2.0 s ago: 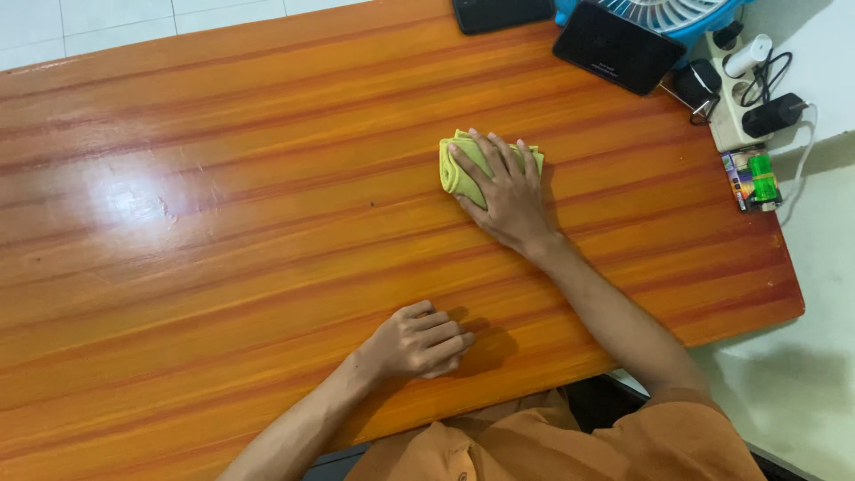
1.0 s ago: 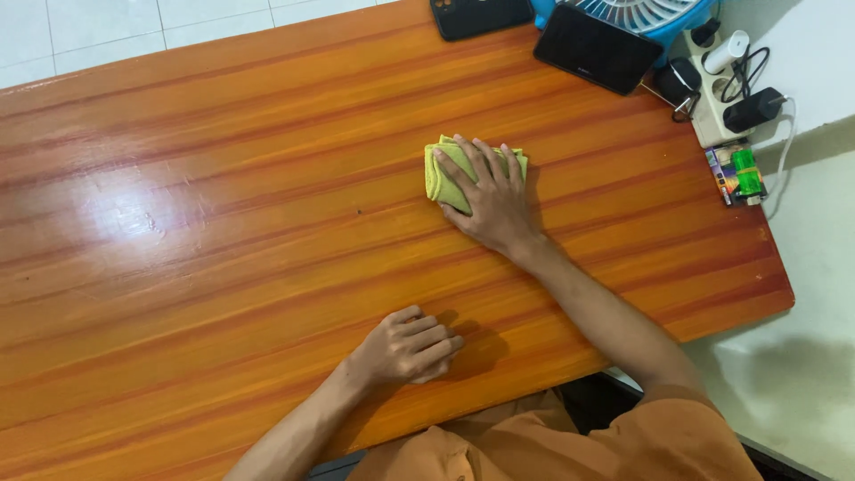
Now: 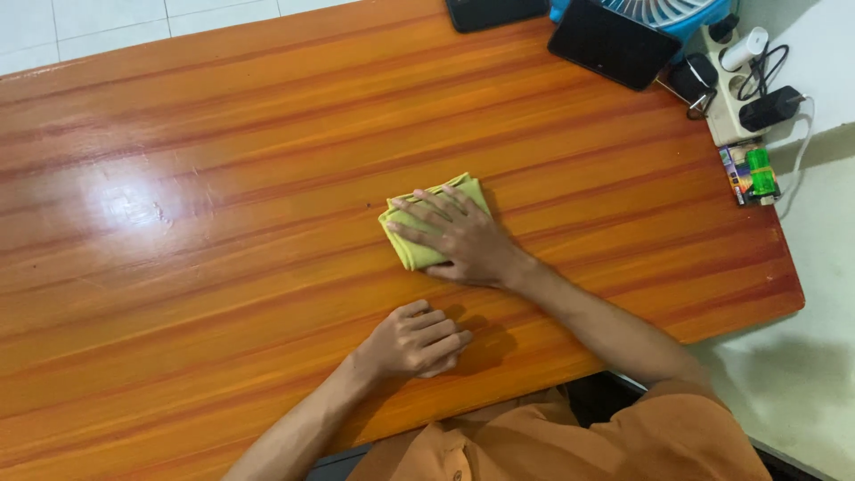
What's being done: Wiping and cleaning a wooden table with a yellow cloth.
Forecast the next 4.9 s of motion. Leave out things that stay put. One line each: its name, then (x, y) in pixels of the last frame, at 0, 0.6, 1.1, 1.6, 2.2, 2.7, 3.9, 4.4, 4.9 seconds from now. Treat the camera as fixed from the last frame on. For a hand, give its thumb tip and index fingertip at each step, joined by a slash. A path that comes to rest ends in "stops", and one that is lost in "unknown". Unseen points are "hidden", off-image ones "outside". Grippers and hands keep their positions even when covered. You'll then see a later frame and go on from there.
folded yellow cloth: (430, 222) (514, 144) (440, 217) (430, 201) (433, 155) (449, 244) (446, 221) (428, 175) (454, 216)
right hand: (424, 272)/(392, 220) (482, 166)/(493, 110) (417, 255)/(396, 215) (405, 236)/(389, 183) (404, 186)/(396, 129) (434, 279)/(411, 234) (422, 261)/(407, 206) (410, 208)/(394, 154) (432, 253)/(418, 201)

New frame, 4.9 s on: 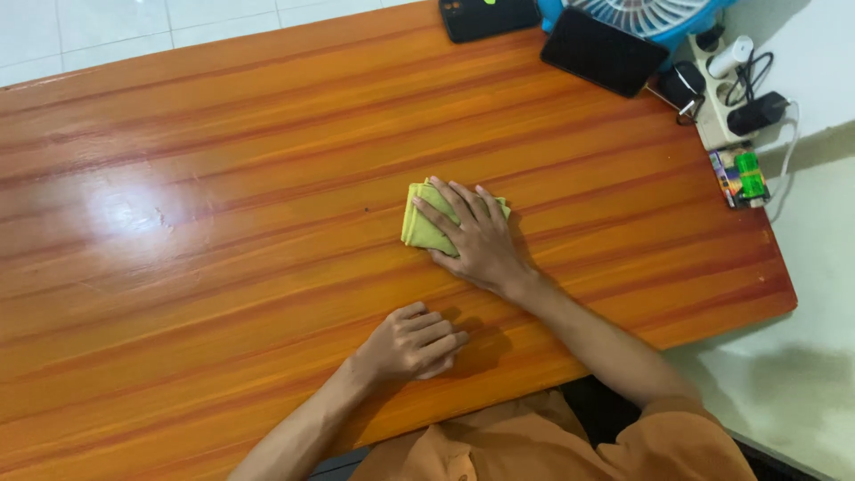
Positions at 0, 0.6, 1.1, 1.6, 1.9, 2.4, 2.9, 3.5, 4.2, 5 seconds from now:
folded yellow cloth: (452, 218) (450, 217) (449, 217) (451, 215) (522, 159) (488, 180) (486, 184) (505, 171) (431, 245) (429, 245)
right hand: (430, 255)/(415, 203) (430, 254)/(415, 201) (429, 254)/(413, 200) (431, 254)/(416, 198) (495, 181)/(499, 131) (464, 211)/(460, 163) (454, 211)/(452, 163) (472, 194)/(477, 150) (412, 292)/(386, 244) (411, 291)/(386, 244)

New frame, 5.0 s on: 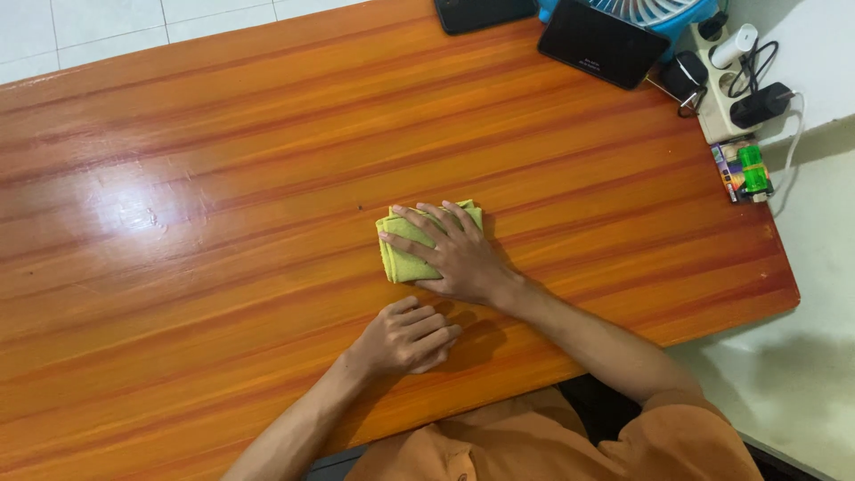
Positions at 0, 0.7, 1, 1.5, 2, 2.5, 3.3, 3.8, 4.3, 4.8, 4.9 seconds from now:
folded yellow cloth: (427, 240) (426, 241) (425, 239) (403, 103) (537, 214) (486, 273) (460, 144) (392, 222) (413, 154) (421, 172) (423, 171)
left hand: (448, 338)/(452, 329) (448, 336)/(452, 331) (449, 330)/(454, 324) (456, 342)/(456, 330) (442, 323)/(444, 319) (441, 314)/(449, 311) (446, 328)/(449, 323) (455, 334)/(452, 328) stops
right hand: (409, 287)/(384, 239) (410, 290)/(382, 240) (406, 283)/(379, 237) (372, 136)/(361, 88) (511, 240)/(517, 191) (465, 299)/(446, 260) (446, 163)/(432, 131) (384, 270)/(349, 233) (382, 188)/(367, 143) (412, 164)/(424, 138) (420, 163)/(431, 141)

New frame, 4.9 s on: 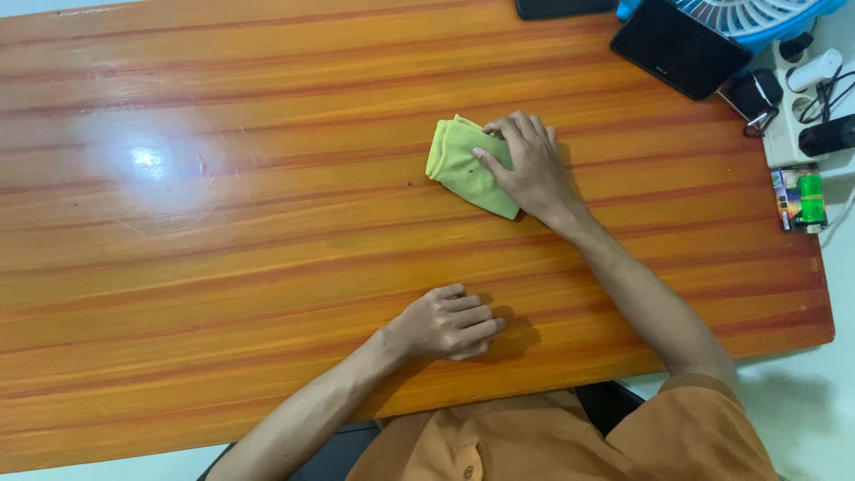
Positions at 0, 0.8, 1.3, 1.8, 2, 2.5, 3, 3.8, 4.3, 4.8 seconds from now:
folded yellow cloth: (476, 164) (480, 168) (480, 166) (478, 160) (478, 173) (442, 131) (454, 165) (450, 130) stops
right hand: (475, 155)/(488, 134) (499, 152)/(513, 149) (495, 149)/(489, 129) (449, 194)/(436, 140) (455, 208)/(438, 155) (407, 159)/(394, 111) (429, 198)/(401, 159) (416, 163)/(403, 111) stops

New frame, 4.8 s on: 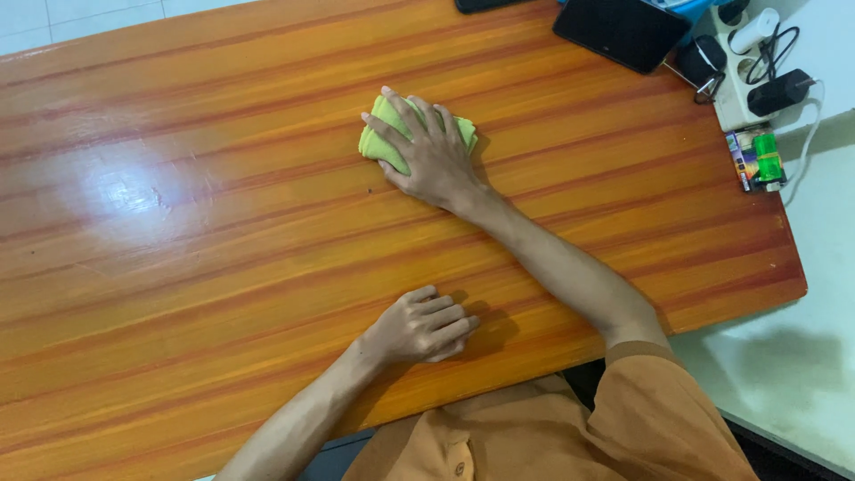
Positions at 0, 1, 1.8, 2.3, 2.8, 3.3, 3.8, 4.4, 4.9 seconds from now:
folded yellow cloth: (413, 134) (413, 134) (463, 233) (593, 174) (493, 282) (411, 152) (303, 119) (215, 295) (243, 140)
left hand: (466, 335)/(470, 322) (465, 336)/(469, 323) (468, 338)/(465, 329) (466, 330)/(471, 323) (466, 343)/(470, 333) (468, 346)/(466, 342) (478, 365)/(484, 343) (485, 358)/(499, 340) (488, 346)/(500, 330)
right hand: (384, 168)/(365, 118) (383, 169)/(364, 120) (441, 267)/(406, 232) (558, 191)/(564, 145) (461, 324)/(442, 277) (370, 183)/(355, 140) (269, 152)/(245, 113) (245, 346)/(181, 349) (224, 171)/(193, 137)

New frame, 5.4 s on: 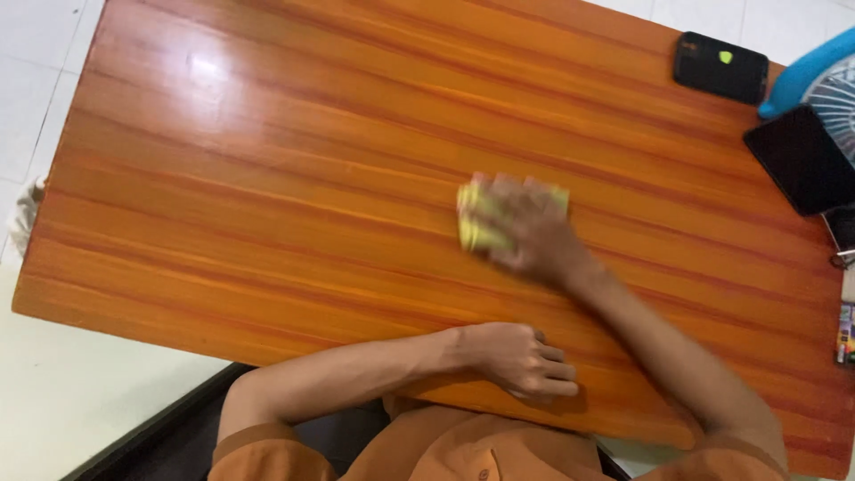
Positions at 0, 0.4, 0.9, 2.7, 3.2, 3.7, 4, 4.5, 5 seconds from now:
folded yellow cloth: (509, 216) (607, 71) (563, 266) (235, 135) (256, 235) (328, 244) (368, 169) (425, 202) (556, 57)
left hand: (556, 400)/(570, 385) (561, 396)/(570, 382) (549, 400)/(559, 386) (600, 428)/(609, 416) (576, 438)/(578, 413) (574, 436)/(597, 417) (574, 433)/(586, 417) (570, 426)/(574, 406) (556, 420)/(570, 402)
right hand: (476, 262)/(464, 207) (560, 84)/(573, 36) (529, 302)/(521, 253) (189, 155)/(207, 145) (277, 268)/(245, 248) (331, 282)/(300, 251) (378, 206)/(349, 167) (425, 239)/(396, 201) (539, 88)/(539, 45)

